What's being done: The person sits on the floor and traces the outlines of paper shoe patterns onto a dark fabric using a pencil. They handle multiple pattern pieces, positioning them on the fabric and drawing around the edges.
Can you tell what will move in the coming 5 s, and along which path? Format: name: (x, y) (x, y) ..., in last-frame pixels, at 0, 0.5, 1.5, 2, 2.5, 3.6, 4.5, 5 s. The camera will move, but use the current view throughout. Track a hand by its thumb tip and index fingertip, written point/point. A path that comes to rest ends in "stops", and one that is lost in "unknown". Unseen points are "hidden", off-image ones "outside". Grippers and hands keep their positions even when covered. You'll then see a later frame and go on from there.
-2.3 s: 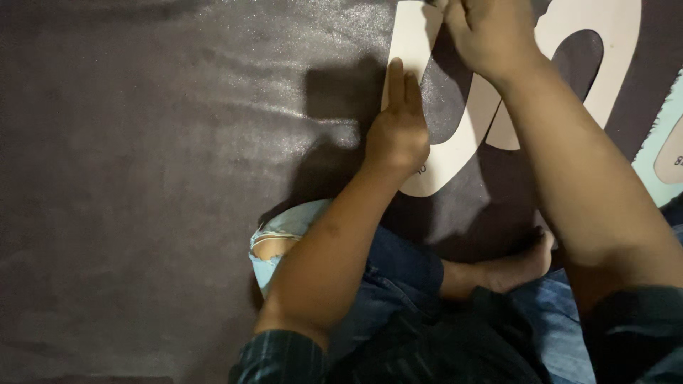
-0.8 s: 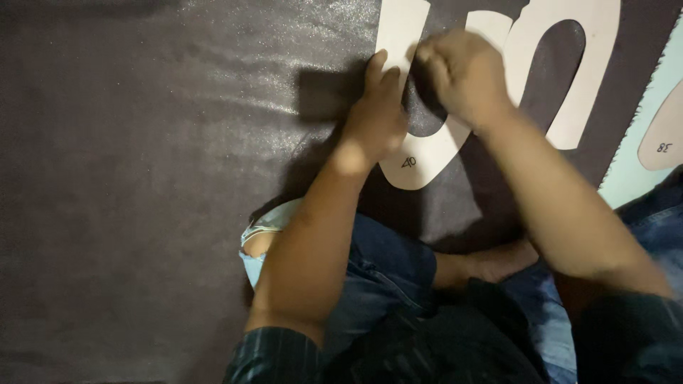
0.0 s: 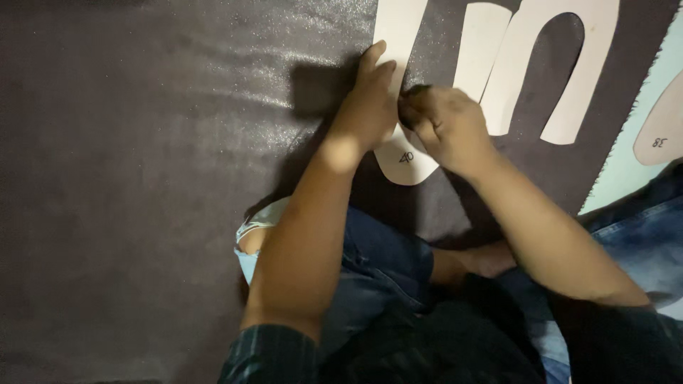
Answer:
thin pencil: (401, 99) (401, 130) (424, 143) (447, 125) (399, 139) (460, 103) hidden hidden
left hand: (386, 95)/(392, 64) (384, 98)/(389, 71) (385, 107)/(387, 76) (384, 113)/(387, 78) (383, 114)/(385, 83) (381, 126)/(380, 94) (382, 120)/(377, 92) (383, 115)/(377, 90)
right hand: (422, 111)/(413, 100) (417, 134)/(413, 128) (440, 148)/(440, 144) (458, 135)/(461, 132) (411, 144)/(406, 137) (472, 100)/(470, 99) (482, 41)/(474, 52) (489, 40)/(483, 46)

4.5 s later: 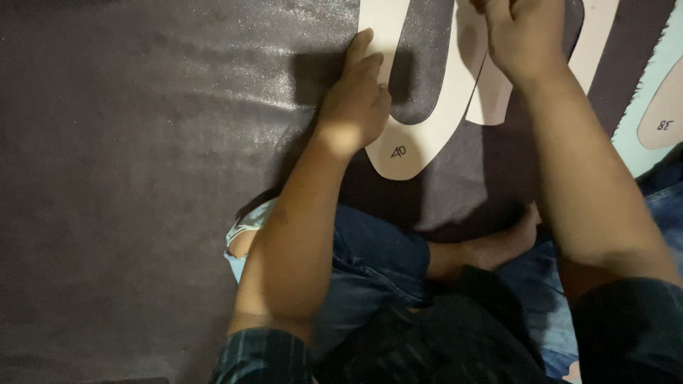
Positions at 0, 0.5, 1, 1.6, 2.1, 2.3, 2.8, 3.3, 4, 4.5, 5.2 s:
thin pencil: hidden hidden hidden hidden hidden (500, 32) (475, 93) (462, 121) (444, 160) (445, 157) (437, 169)
left hand: (382, 86)/(376, 55) (383, 81)/(375, 53) (381, 80)/(374, 53) (380, 79)/(374, 51) (379, 80)/(374, 53) (378, 83)/(372, 56) (382, 90)/(375, 69) (387, 94)/(378, 68) (394, 104)/(380, 80) (393, 107)/(380, 82) (390, 101)/(377, 69)

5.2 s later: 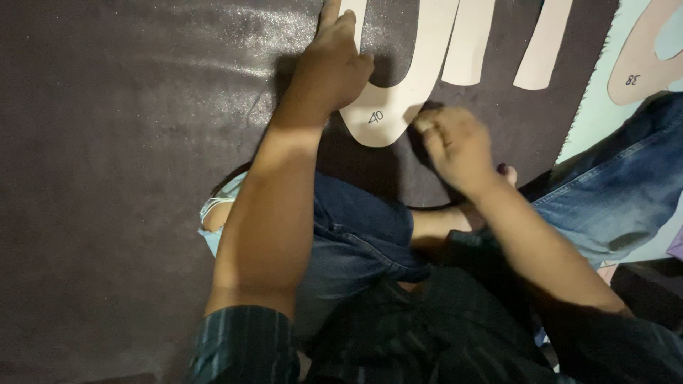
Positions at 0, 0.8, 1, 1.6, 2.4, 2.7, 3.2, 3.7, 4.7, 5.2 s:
thin pencil: (417, 124) (368, 146) (376, 145) (363, 130) (442, 83) (447, 90) (456, 102) (364, 129) (348, 73) (343, 68)
left hand: (366, 54)/(351, 21) (366, 54)/(351, 17) (365, 54)/(352, 23) (365, 48)/(352, 14) (360, 55)/(356, 28) (356, 60)/(350, 26) (391, 112)/(388, 108) (418, 139)/(407, 106) (416, 143)/(404, 122) (415, 143)/(406, 113)
right hand: (425, 129)/(422, 122) (373, 149)/(369, 143) (381, 149)/(380, 141) (369, 135)/(362, 127) (457, 76)/(455, 71) (418, 135)/(416, 131) (470, 108)/(466, 102) (376, 123)/(366, 116) (355, 75)/(354, 71) (353, 66)/(352, 62)

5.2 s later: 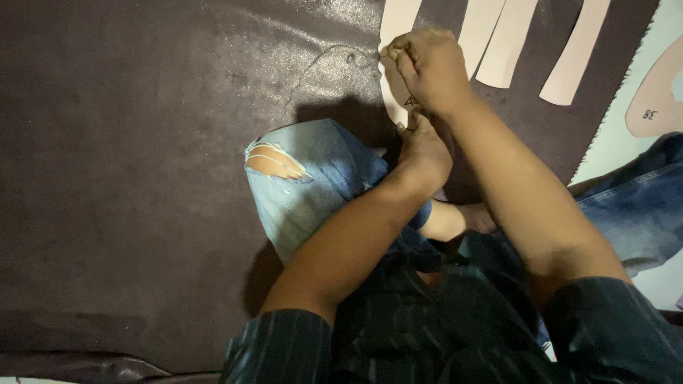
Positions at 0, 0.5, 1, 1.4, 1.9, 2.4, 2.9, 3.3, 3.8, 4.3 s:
U-shaped paper shoe pattern marked 40: (393, 80) (393, 80) (393, 80) (393, 80) (440, 78) (417, 53) (452, 47) (466, 65) (520, 167) (528, 93)
U-shaped paper shoe pattern marked 39: (507, 41) (507, 41) (507, 41) (507, 41) (507, 41) (517, 40) (515, 56) (653, 143) (678, 157) (678, 157)
thin pencil: (386, 54) (394, 103) (464, 88) hidden hidden hidden hidden hidden (641, 178) hidden
left hand: (437, 149)/(432, 121) (437, 155)/(434, 135) (428, 142)/(427, 122) (421, 128)/(428, 81) (415, 109)/(418, 74) (415, 61)/(401, 48) (441, 45)/(428, 40) (453, 64)/(442, 58) (499, 166)/(497, 155) (510, 124)/(536, 103)
right hand: (396, 54)/(396, 51) (401, 107)/(405, 108) (459, 86)/(456, 86) (488, 92)/(479, 73) (480, 132)/(479, 97) (538, 96)/(570, 84) (553, 111)/(568, 114) (610, 151)/(619, 158) (632, 157)/(642, 159) (556, 167)/(529, 170)

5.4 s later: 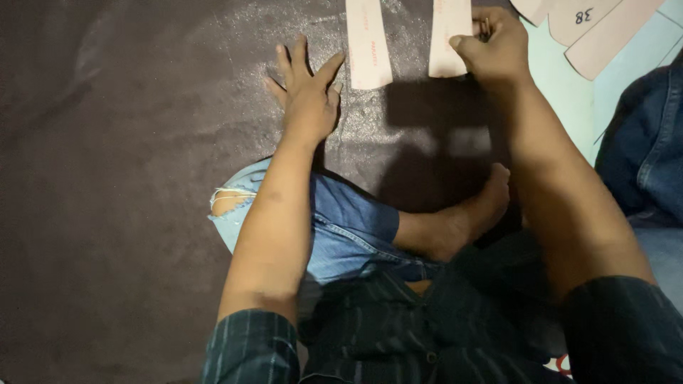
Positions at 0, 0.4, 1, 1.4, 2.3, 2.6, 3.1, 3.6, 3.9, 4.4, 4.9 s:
U-shaped paper shoe pattern marked 39: (608, 37) (608, 37) (608, 37) (608, 37) (608, 37) (608, 37) (608, 37) (608, 37) (608, 37) (627, 27) (557, 68)
thin pencil: (477, 28) (472, 28) (481, 28) (484, 23) (480, 29) (479, 31) (486, 31) (487, 32) (485, 36) (625, 43) hidden
left hand: (335, 92)/(342, 59) (337, 92)/(345, 59) (344, 88)/(347, 54) (349, 88)/(347, 54) (343, 82)/(348, 55) (353, 88)/(348, 57) stops
right hand: (455, 39)/(464, 19) (453, 43)/(464, 27) (457, 37)/(471, 28) (459, 31)/(470, 3) (461, 39)/(467, 13) (458, 40)/(468, 25) (457, 46)/(468, 30) (458, 45)/(472, 33) (462, 52)/(474, 33) (578, 34)/(638, 34) outside

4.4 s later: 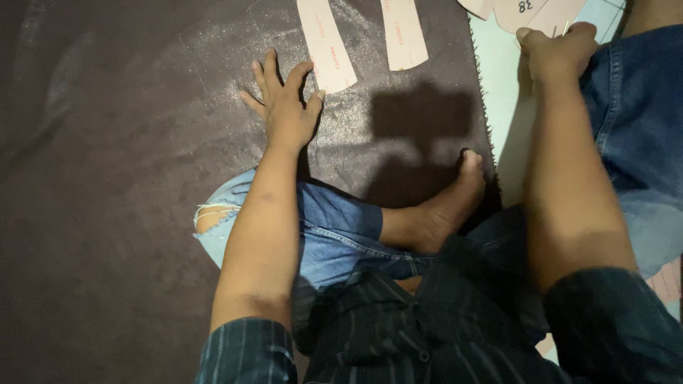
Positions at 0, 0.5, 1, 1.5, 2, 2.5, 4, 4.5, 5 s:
U-shaped paper shoe pattern marked 39: (555, 15) (495, 59) (430, 106) (412, 93) (408, 94) (414, 91) stops
thin pencil: (565, 30) hidden hidden hidden (441, 83) (467, 69) hidden hidden hidden
right hand: (522, 26)/(575, 21) outside (501, 7)/(509, 7) (454, 21)/outside (419, 93)/(454, 70) (439, 81)/(458, 77) (439, 83)/(464, 61) stops

